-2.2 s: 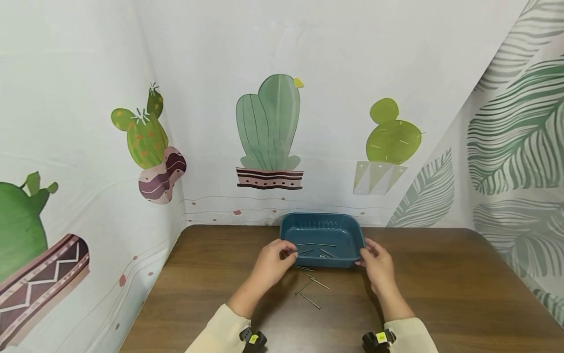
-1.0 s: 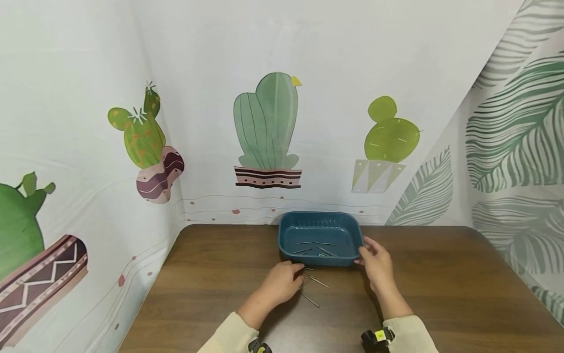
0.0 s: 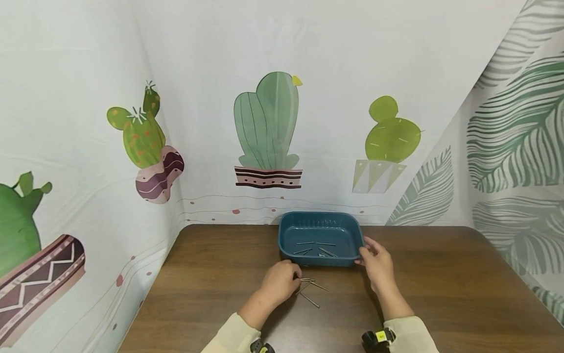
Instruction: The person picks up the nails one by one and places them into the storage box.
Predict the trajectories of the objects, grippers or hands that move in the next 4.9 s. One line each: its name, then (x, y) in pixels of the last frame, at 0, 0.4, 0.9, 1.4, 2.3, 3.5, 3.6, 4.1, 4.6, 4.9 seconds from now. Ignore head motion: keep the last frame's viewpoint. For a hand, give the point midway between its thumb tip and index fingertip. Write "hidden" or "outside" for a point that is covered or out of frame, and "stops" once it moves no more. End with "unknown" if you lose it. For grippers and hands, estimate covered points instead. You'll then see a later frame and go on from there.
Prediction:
long steel nail: (306, 279) (305, 284) (304, 286) (304, 286) (301, 280) (297, 257) (296, 255) (291, 247) (287, 238) (289, 231)
left hand: (301, 282) (298, 288) (299, 291) (300, 291) (299, 284) (294, 265) (293, 263) (288, 256) (286, 244) (288, 237)

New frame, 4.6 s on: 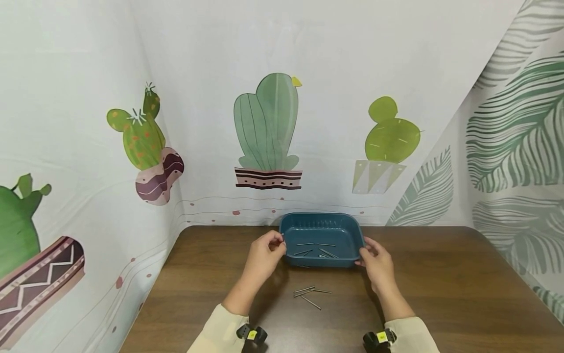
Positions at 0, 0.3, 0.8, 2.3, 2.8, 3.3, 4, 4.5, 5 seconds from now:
long steel nail: (287, 238) (289, 232) (293, 227) hidden hidden hidden hidden hidden hidden
left hand: (286, 245) (288, 238) (292, 230) (295, 218) (294, 218) (292, 221) (287, 235) (282, 257) (289, 266)

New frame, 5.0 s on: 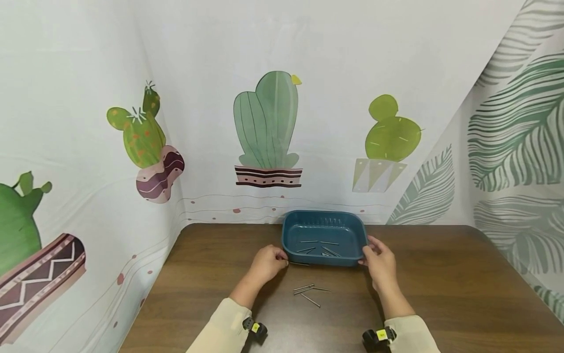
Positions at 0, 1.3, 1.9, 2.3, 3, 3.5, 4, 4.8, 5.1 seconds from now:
long steel nail: (299, 264) (302, 271) (305, 275) (306, 279) (305, 276) (306, 273) (308, 266) (306, 248) (304, 241)
left hand: (289, 264) (297, 275) (302, 280) (301, 281) (304, 274) (304, 276) (306, 272) (303, 248) (301, 236)

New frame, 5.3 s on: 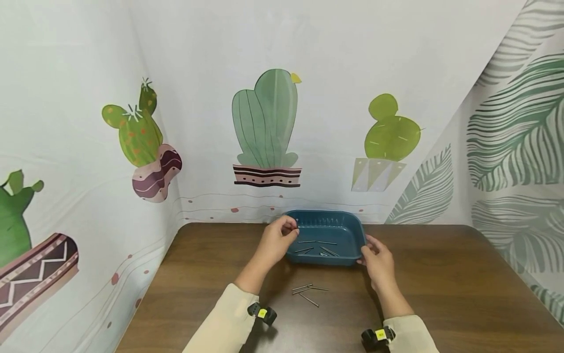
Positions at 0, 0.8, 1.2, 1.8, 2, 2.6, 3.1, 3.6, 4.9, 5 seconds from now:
long steel nail: (301, 233) (299, 220) (298, 220) hidden hidden hidden hidden hidden hidden hidden
left hand: (300, 230) (298, 219) (297, 219) (296, 207) (295, 206) (296, 213) (296, 225) (300, 247) (307, 286) (306, 287)

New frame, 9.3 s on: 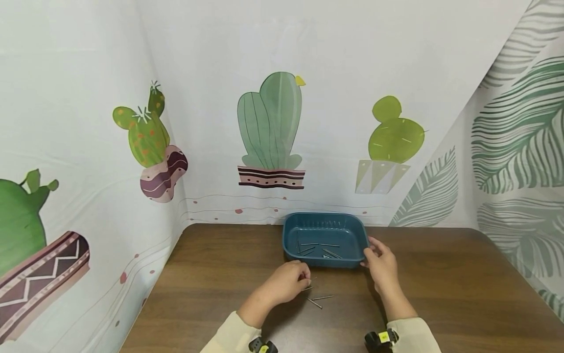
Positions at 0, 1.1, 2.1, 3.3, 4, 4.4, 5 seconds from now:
long steel nail: (308, 281) (309, 270) (306, 254) (301, 237) (300, 230) (299, 228) (300, 247)
left hand: (310, 283) (308, 275) (303, 262) (300, 237) (299, 230) (300, 227) (300, 217)

